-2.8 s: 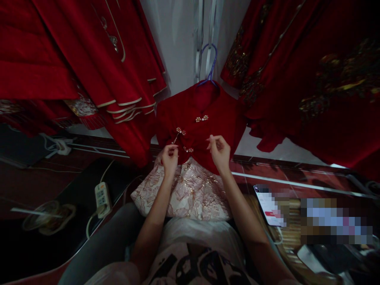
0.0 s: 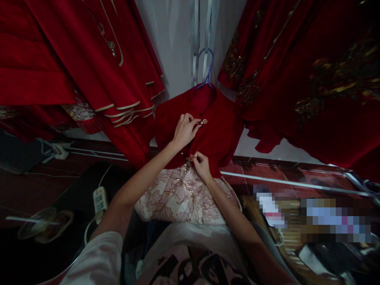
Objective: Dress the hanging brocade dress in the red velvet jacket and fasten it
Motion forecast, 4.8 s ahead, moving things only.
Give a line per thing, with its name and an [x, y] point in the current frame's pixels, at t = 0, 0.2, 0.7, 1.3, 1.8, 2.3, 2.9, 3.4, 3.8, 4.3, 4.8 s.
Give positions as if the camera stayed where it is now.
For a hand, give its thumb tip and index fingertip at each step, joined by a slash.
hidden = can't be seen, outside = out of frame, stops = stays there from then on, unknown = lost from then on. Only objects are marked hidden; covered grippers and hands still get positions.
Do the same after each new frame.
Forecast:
red velvet jacket: [199, 131] [199, 131] [201, 131] [204, 111] [203, 114] [163, 147] stops
pink brocade dress: [185, 195] [185, 195] [185, 195] [185, 195] [185, 195] [190, 176] [189, 179] [190, 180] [189, 179] [190, 179] [192, 181]
left hand: [201, 125]/[201, 120] [204, 124]/[203, 122] [200, 117]/[199, 113] [158, 97]/[160, 89] unknown
right hand: [191, 155]/[195, 162] [191, 155]/[195, 162] [208, 133]/[205, 141] [220, 109]/[236, 102] [231, 100]/[236, 112] [237, 110]/[238, 110] unknown

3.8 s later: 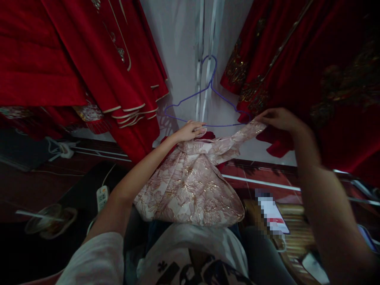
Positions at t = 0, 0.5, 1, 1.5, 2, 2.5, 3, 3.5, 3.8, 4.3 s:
red velvet jacket: [208, 136] [208, 136] [208, 136] [208, 136] [208, 136] [208, 136] [208, 136] [208, 136] [208, 136] [167, 146]
left hand: [205, 131]/[206, 132] [205, 131]/[208, 132] [194, 114]/[195, 119] [165, 117]/[165, 123] [182, 106]/[180, 110] [163, 138]/[164, 136] [169, 122]/[170, 122] [159, 123]/[159, 123] [169, 109]/[169, 111] [167, 139]/[166, 136]
right hand: [257, 120]/[256, 120] [263, 117]/[262, 116] [243, 102]/[242, 102] [242, 103]/[242, 104] [244, 104]/[244, 106] [244, 104]/[244, 105] [244, 104]/[244, 106] [244, 104]/[245, 105] [244, 104]/[245, 107] [241, 106]/[241, 106]

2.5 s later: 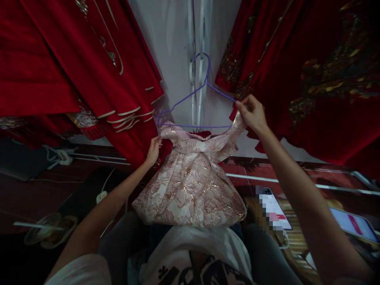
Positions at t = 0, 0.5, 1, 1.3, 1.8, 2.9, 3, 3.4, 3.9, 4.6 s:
red velvet jacket: [165, 149] [165, 149] [165, 149] [165, 149] [164, 149] [178, 132] [179, 128] [172, 123] [170, 126] [192, 118]
pink brocade dress: [191, 178] [190, 180] [189, 179] [188, 179] [190, 179] [192, 179] [192, 184] [191, 199] stops
left hand: [159, 140]/[161, 138] [164, 124]/[166, 124] [154, 126]/[154, 126] [163, 111]/[163, 113] [163, 142]/[163, 139] [189, 101]/[188, 103] [185, 100]/[184, 103] [176, 100]/[176, 103] [177, 101]/[175, 103] [180, 111]/[179, 110]

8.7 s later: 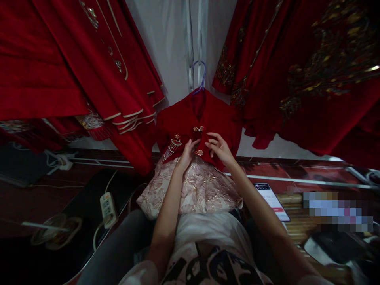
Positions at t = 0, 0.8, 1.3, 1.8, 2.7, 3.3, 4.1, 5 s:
left hand: [190, 140]/[202, 142] [195, 151]/[195, 152] [192, 152]/[196, 147] [180, 146]/[172, 141] [175, 137]/[177, 137] [178, 140]/[179, 136] [180, 140]/[179, 137] [181, 146]/[182, 140]
right hand: [207, 143]/[207, 134] [195, 154]/[199, 144] [194, 151]/[198, 144] [194, 153]/[195, 151] [188, 141]/[187, 141] [185, 140]/[187, 139] [184, 136]/[184, 137] [192, 146]/[189, 141]

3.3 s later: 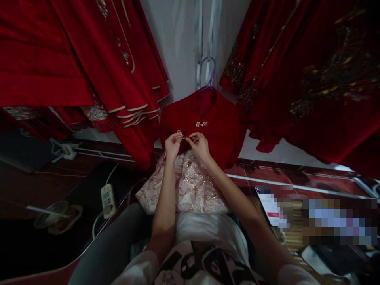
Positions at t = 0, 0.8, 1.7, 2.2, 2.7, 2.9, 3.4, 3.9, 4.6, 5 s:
left hand: [181, 137]/[181, 134] [182, 138]/[182, 134] [183, 144]/[185, 138] [182, 149]/[178, 142] [174, 144]/[169, 130] [179, 148]/[174, 137] [174, 151]/[173, 148] [187, 161]/[193, 155] [187, 155]/[185, 151] [189, 155]/[187, 153]
right hand: [188, 138]/[190, 138] [187, 134]/[187, 135] [194, 145]/[192, 140] [199, 152]/[196, 147] [199, 155]/[198, 149] [199, 155]/[200, 148] [198, 159]/[200, 156] [206, 152]/[207, 149] [188, 151]/[189, 150] [191, 152]/[189, 150]

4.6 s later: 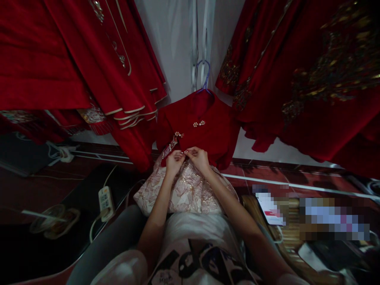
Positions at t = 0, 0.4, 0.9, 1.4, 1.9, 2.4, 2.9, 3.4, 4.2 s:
left hand: [184, 156]/[182, 152] [186, 156]/[184, 154] [184, 157]/[183, 154] [180, 156]/[179, 152] [182, 156]/[183, 154] [187, 156]/[185, 156] [187, 156]/[183, 157] [190, 157]/[188, 155] [186, 144]/[186, 143]
right hand: [186, 152]/[186, 151] [188, 153]/[187, 151] [188, 155]/[187, 152] [192, 155]/[192, 150] [198, 154]/[197, 154] [192, 155]/[191, 155] [191, 157]/[190, 155] [191, 160]/[191, 155] [195, 159]/[196, 154]

